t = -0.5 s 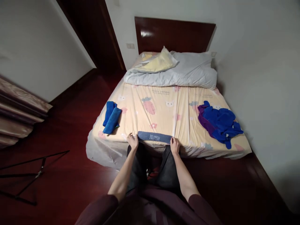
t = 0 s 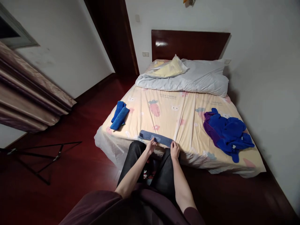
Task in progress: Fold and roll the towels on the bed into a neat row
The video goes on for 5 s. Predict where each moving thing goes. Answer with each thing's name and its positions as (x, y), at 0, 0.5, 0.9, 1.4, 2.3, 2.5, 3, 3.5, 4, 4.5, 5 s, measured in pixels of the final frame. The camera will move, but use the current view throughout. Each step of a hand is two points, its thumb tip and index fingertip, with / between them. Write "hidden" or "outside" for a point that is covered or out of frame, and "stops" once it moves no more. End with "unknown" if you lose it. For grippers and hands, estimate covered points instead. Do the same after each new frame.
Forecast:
gray-blue fluffy towel: (156, 139) (158, 135) (162, 132) (143, 129) (123, 112) (123, 113) (123, 114) (122, 112) (122, 111) (126, 111) (126, 114)
left hand: (155, 136)/(154, 138) (150, 127)/(148, 127) (164, 129)/(163, 123) (146, 134)/(145, 119) (128, 125)/(125, 121) (127, 125)/(125, 122) (128, 125)/(125, 122) (128, 125)/(121, 121) (127, 122)/(128, 117) (131, 115)/(132, 114) (137, 126)/(138, 122)
right hand: (173, 142)/(172, 141) (173, 143)/(172, 141) (171, 138)/(179, 131) (136, 132)/(141, 129) (108, 109)/(115, 106) (108, 110)/(114, 107) (108, 112)/(115, 108) (111, 112)/(119, 106) unknown

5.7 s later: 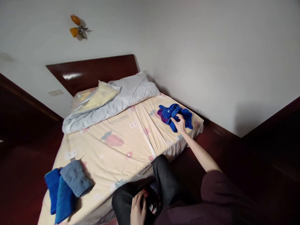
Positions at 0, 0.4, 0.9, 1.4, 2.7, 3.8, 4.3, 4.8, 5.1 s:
long royal blue towel: (176, 119) (168, 131) (160, 182) outside (168, 164) (128, 176) (126, 155) (138, 179) (144, 177)
left hand: (144, 197)/(146, 192) (144, 181)/(142, 175) (151, 183)/(150, 183) outside (163, 180)/(157, 168) outside unknown
right hand: (172, 118)/(174, 115) (159, 133)/(159, 133) (155, 173)/(148, 178) (169, 181)/(162, 184) (170, 149)/(168, 150) (181, 134)/(180, 133) (173, 121)/(172, 120) (186, 136)/(187, 136) (176, 129)/(177, 129)

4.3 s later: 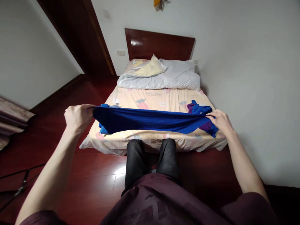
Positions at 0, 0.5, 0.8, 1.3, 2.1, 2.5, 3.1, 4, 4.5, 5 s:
long royal blue towel: (152, 121) (155, 140) (158, 144) (155, 108) (157, 122) stops
right hand: (207, 116)/(205, 115) (210, 135)/(210, 136) (203, 125)/(204, 126) (196, 103)/(194, 102) (187, 130)/(185, 131) unknown

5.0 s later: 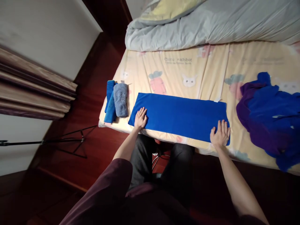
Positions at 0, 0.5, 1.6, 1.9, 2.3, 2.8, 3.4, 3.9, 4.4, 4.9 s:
left hand: (147, 116)/(147, 109) (141, 113)/(139, 107) (144, 99)/(142, 92) (144, 99)/(142, 92) (144, 98)/(142, 92) (145, 98)/(142, 92) (144, 101)/(142, 95) (138, 126)/(136, 119) (143, 148)/(138, 139) (143, 149)/(138, 139)
right hand: (214, 129)/(219, 121) (214, 129)/(220, 121) (214, 128)/(218, 121) (215, 128)/(218, 121) (183, 107)/(183, 101) (209, 108)/(211, 102) (220, 110)/(224, 104) (224, 138)/(226, 130) (222, 155)/(225, 147) (175, 147)/(177, 145)

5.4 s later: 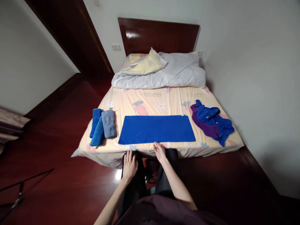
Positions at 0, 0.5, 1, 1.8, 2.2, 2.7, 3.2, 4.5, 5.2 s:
long royal blue towel: (157, 129) (157, 129) (157, 129) (156, 129) (157, 128) (161, 131) (162, 128) (160, 135) (154, 110)
left hand: (137, 160)/(136, 154) (157, 126)/(158, 124) (158, 116)/(160, 116) (160, 114)/(160, 114) (159, 112)/(160, 112) (157, 111)/(158, 111) (149, 101)/(150, 102) (130, 115)/(129, 112) (134, 93)/(131, 91)
right hand: (157, 143)/(159, 143) (158, 140)/(158, 141) (158, 141)/(157, 140) (159, 143)/(157, 141) (160, 144)/(158, 142) (170, 146)/(169, 146) (189, 129)/(190, 128) (195, 127)/(198, 121) (176, 101)/(178, 97)

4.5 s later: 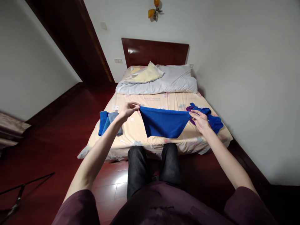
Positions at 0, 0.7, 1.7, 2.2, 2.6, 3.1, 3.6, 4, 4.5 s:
long royal blue towel: (164, 122) (156, 108) (155, 126) (156, 127) (155, 128) (155, 129) (155, 127) stops
left hand: (142, 107)/(140, 106) (141, 94)/(139, 93) (141, 139)/(140, 139) (145, 135)/(142, 138) (144, 121)/(142, 124) (143, 116)/(143, 116) (144, 113)/(143, 114) (150, 119)/(148, 115) (150, 123)/(149, 119)
right hand: (189, 113)/(191, 111) (173, 100)/(175, 98) (167, 136)/(170, 136) (168, 134)/(171, 134) (165, 123)/(167, 122) (163, 115)/(164, 116) (164, 113)/(164, 114) (159, 118)/(161, 115) (159, 122)/(161, 118)

